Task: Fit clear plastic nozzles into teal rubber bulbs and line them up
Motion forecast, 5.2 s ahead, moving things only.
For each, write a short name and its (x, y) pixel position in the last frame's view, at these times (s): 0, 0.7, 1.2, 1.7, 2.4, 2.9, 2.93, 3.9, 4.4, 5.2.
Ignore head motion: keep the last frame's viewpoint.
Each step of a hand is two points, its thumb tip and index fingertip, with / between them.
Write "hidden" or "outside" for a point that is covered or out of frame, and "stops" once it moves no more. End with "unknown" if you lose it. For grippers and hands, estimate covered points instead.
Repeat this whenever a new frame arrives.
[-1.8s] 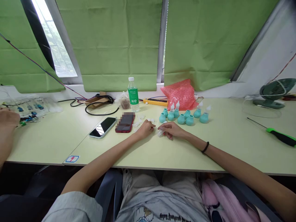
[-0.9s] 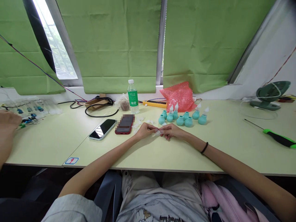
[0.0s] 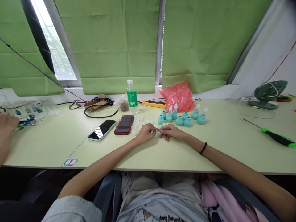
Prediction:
teal rubber bulb: (160, 120) (160, 120) (160, 120) (160, 120) (160, 120) (160, 121) (160, 121) (150, 128) (151, 129) (150, 126)
clear plastic nozzle: (159, 133) (158, 132) (156, 131) (157, 130) (156, 130) (155, 124) (155, 124) (159, 128) (160, 129) (159, 125)
left hand: (156, 131)/(160, 130) (160, 135)/(161, 131) (158, 135)/(160, 132) (158, 133)/(158, 127) (159, 132)/(160, 128) (153, 127)/(155, 121) (153, 127)/(155, 121) (157, 133)/(156, 129) (159, 134)/(157, 130) (157, 129)/(155, 125)
right hand: (160, 131)/(158, 134) (160, 130)/(159, 134) (158, 131)/(157, 133) (159, 130)/(157, 129) (159, 129)/(157, 128) (159, 120)/(157, 118) (158, 120)/(157, 119) (162, 131)/(159, 127) (161, 132)/(159, 127) (164, 127)/(161, 119)

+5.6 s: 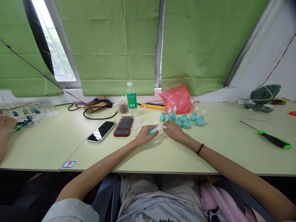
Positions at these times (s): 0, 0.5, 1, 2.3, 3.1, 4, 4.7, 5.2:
teal rubber bulb: (152, 131) (150, 131) (151, 131) (158, 123) (162, 122) stops
clear plastic nozzle: (159, 128) (156, 129) (159, 129) (165, 116) stops
clear plastic nozzle: hidden hidden hidden hidden hidden (139, 119) (150, 122) (161, 135)
left hand: (159, 132)/(159, 126) (156, 128)/(158, 129) (158, 132)/(158, 128) (149, 121)/(151, 118) (142, 126)/(143, 125) (141, 128)/(144, 129) (140, 129)/(143, 129) (154, 135)/(156, 134)
right hand: (164, 128)/(164, 126) (165, 123)/(163, 122) (165, 131)/(162, 126) (169, 112)/(169, 113) (151, 124)/(148, 123) (141, 121)/(138, 117) (148, 123)/(145, 119) (161, 137)/(158, 134)

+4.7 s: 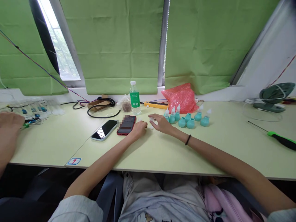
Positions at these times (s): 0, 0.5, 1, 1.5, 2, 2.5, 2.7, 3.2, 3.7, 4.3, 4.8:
clear plastic nozzle: (154, 121) (164, 134) (165, 135) (165, 133) (164, 134) (165, 134) (164, 134) (162, 134) (162, 133) (161, 132) (165, 129)
left hand: (143, 128)/(146, 128) (157, 134)/(160, 133) (156, 136)/(158, 134) (158, 132)/(159, 132) (161, 133)/(162, 132) (161, 133)/(164, 131) (161, 134)/(165, 130) (161, 137)/(164, 131) (161, 136)/(162, 130) (161, 135)/(162, 127) (145, 116)/(147, 115)
right hand: (151, 122)/(148, 118) (164, 137)/(161, 133) (165, 137)/(162, 134) (165, 136)/(163, 133) (164, 137)/(163, 132) (163, 136)/(163, 132) (163, 135)/(163, 130) (164, 135)/(163, 130) (163, 135)/(164, 131) (162, 133)/(162, 128) (164, 130)/(163, 128)

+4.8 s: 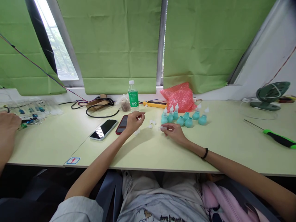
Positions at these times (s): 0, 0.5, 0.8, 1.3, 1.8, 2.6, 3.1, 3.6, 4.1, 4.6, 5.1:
teal rubber bulb: (189, 123) (189, 123) (189, 123) (188, 122) (185, 113) (167, 133) (167, 133) (172, 137) (169, 132) (168, 131) (168, 133)
clear plastic nozzle: (163, 128) (161, 129) (159, 131) (156, 129) (156, 128) (158, 132) (159, 132) (161, 133) (162, 126) (160, 130) (160, 131)
left hand: (143, 116)/(146, 114) (157, 133)/(159, 125) (160, 134)/(160, 132) (158, 132)/(158, 128) (158, 132)/(158, 126) (160, 132)/(157, 138) (161, 134)/(159, 138) (163, 136)/(161, 136) (153, 128)/(157, 124) (158, 134)/(156, 129) (158, 134)/(158, 130)
right hand: (163, 129)/(161, 127) (162, 131)/(160, 127) (162, 130)/(163, 123) (189, 121)/(190, 116) (181, 114)/(186, 112) (166, 133)/(164, 132) (163, 139)/(165, 138) (165, 140)/(164, 138) (163, 131)/(164, 132) (164, 133)/(162, 130) (162, 136)/(162, 135)

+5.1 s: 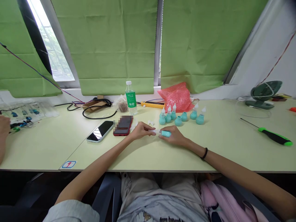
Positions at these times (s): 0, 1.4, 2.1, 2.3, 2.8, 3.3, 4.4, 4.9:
teal rubber bulb: (166, 134) (184, 120) (190, 120) stops
clear plastic nozzle: (158, 132) (178, 114) (193, 112) stops
left hand: (156, 135)/(156, 130) (151, 128)/(151, 124) (150, 130)/(152, 129) (145, 122)/(148, 121) (141, 130)/(139, 126) (144, 135)/(146, 130) (143, 128)/(141, 128) (147, 128)/(147, 128)
right hand: (160, 137)/(160, 135) (176, 115)/(177, 113) (191, 112)/(193, 109) (192, 110)/(195, 104) (168, 123)/(167, 121) (163, 131)/(161, 127) (161, 139)/(159, 136) (161, 138)/(159, 135)

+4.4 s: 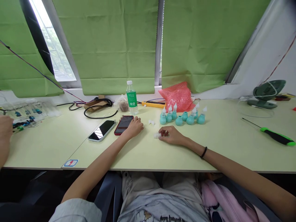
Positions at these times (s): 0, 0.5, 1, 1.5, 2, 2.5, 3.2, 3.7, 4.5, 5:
left hand: (144, 127)/(142, 127) (147, 127)/(148, 128) (155, 132)/(156, 130) (155, 135)/(156, 133) (157, 133)/(158, 132) (157, 133)/(159, 132) (157, 133)/(161, 132) (157, 133)/(160, 129) (157, 131)/(159, 130) (157, 135)/(160, 130)
right hand: (161, 138)/(160, 135) (162, 138)/(160, 135) (162, 138)/(159, 135) (162, 138)/(159, 135) (162, 138)/(159, 134) (162, 137)/(159, 134) (161, 136)/(159, 134) (160, 135)/(159, 131) (164, 132)/(163, 119) (179, 123)/(180, 116)

